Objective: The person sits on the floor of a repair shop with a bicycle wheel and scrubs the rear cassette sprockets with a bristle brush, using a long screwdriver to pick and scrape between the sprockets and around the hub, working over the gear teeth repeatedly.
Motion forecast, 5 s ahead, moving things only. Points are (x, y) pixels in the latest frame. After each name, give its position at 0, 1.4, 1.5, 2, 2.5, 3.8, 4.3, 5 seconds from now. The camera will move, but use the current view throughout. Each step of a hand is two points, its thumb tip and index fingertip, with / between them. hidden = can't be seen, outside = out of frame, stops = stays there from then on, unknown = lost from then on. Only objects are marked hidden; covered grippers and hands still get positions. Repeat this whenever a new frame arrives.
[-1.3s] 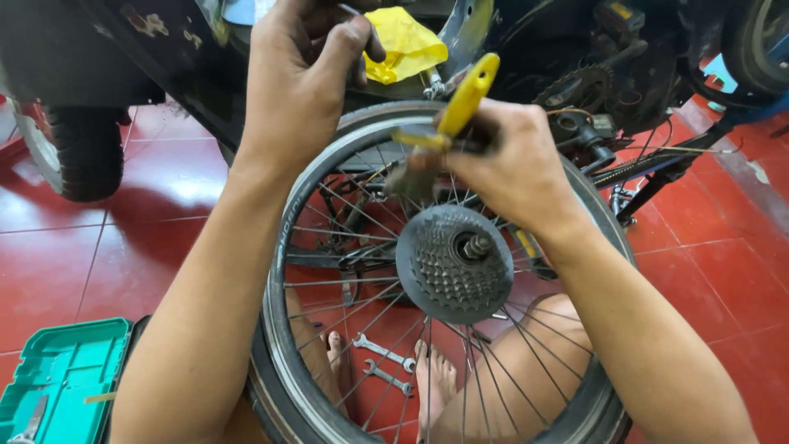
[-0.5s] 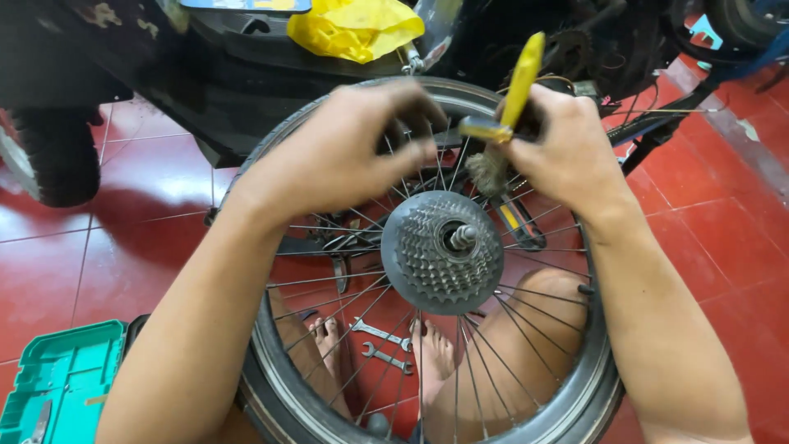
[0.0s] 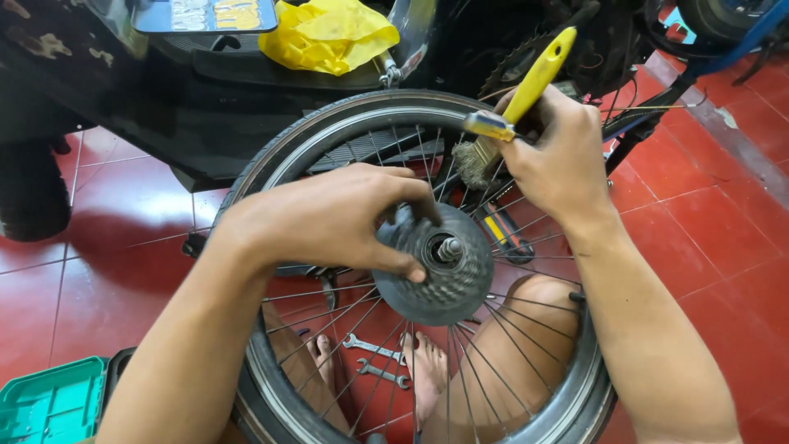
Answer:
yellow-handled bristle brush: (518, 106) (498, 164) (498, 166) (495, 164) (494, 164) (457, 127) (326, 103) (381, 174)
long yellow and blue screwdriver: (493, 127) (516, 172) (520, 172) (507, 174) (504, 175) (575, 169) (576, 179) (527, 176)
bicycle wheel with cassette: (422, 274) (397, 262) stops
left hand: (406, 279)/(427, 225) (389, 237)/(414, 208) (383, 244)/(399, 222) (383, 242)/(389, 221) (383, 248)/(401, 215) (418, 178)/(395, 116) (308, 83)/(283, 50) (396, 192)/(395, 147)
right hand: (489, 132)/(497, 116) (468, 181)/(472, 177) (470, 183)/(476, 179) (462, 185)/(471, 179) (462, 184)/(471, 180) (504, 147)/(517, 118) (612, 120)/(528, 163) (506, 184)/(512, 171)

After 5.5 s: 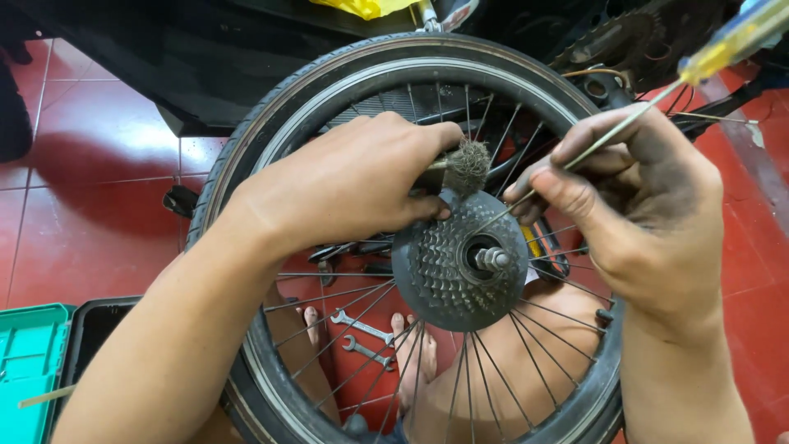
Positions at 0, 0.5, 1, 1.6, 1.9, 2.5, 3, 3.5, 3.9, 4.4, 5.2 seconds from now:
long yellow and blue screwdriver: (653, 104) (616, 102) (614, 106) (667, 161) (696, 225) (714, 237) (721, 219) (679, 178) (701, 152) (672, 166) hidden
bicycle wheel with cassette: (427, 252) (430, 253) (432, 254) (433, 255) (432, 255) (433, 255) (435, 255) (432, 255) (433, 256) (433, 257) (442, 257)
right hand: (540, 182)/(570, 159) (526, 199)/(538, 168) (520, 209)/(541, 180) (558, 244)/(568, 218) (563, 289)/(557, 263) (585, 300)/(576, 282) (601, 272)/(579, 251) (522, 243)/(532, 221) (554, 224)/(561, 196) (521, 231)/(534, 200) (722, 292)/(694, 306)

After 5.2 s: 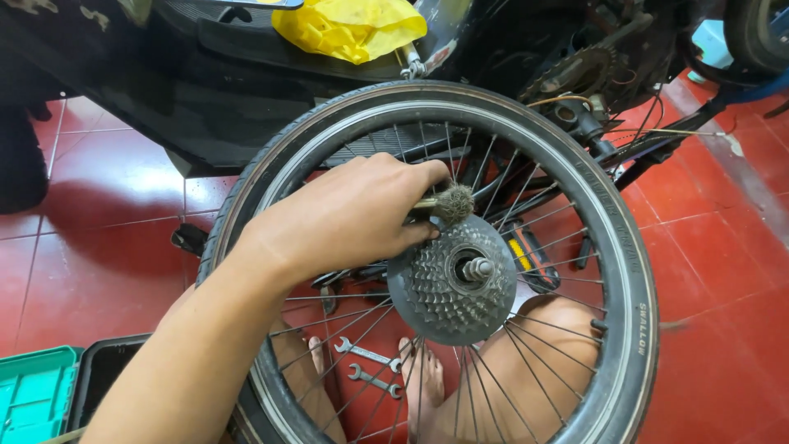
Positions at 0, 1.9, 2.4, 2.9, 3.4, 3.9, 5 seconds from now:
yellow-handled bristle brush: (424, 205) (423, 212) (429, 225) (414, 201) (418, 219) (443, 219) (447, 219)
long yellow and blue screwdriver: hidden hidden hidden (751, 222) (676, 221) (623, 235) (637, 268)
left hand: (419, 236)/(434, 189) (430, 237)/(436, 208) (433, 253)/(449, 218) (425, 233)/(437, 200) (423, 249)/(426, 218) (447, 244)/(451, 215) (456, 248)/(461, 227)

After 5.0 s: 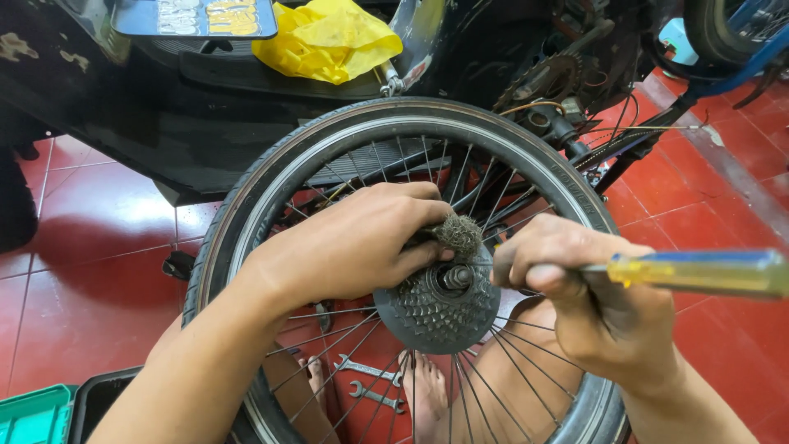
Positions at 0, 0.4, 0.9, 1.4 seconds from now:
long yellow and blue screwdriver: (604, 269) (607, 244) (588, 209) (610, 226)
right hand: (532, 270)/(527, 277) (533, 252)/(523, 259) (514, 231)/(502, 239) (527, 242)/(520, 255)

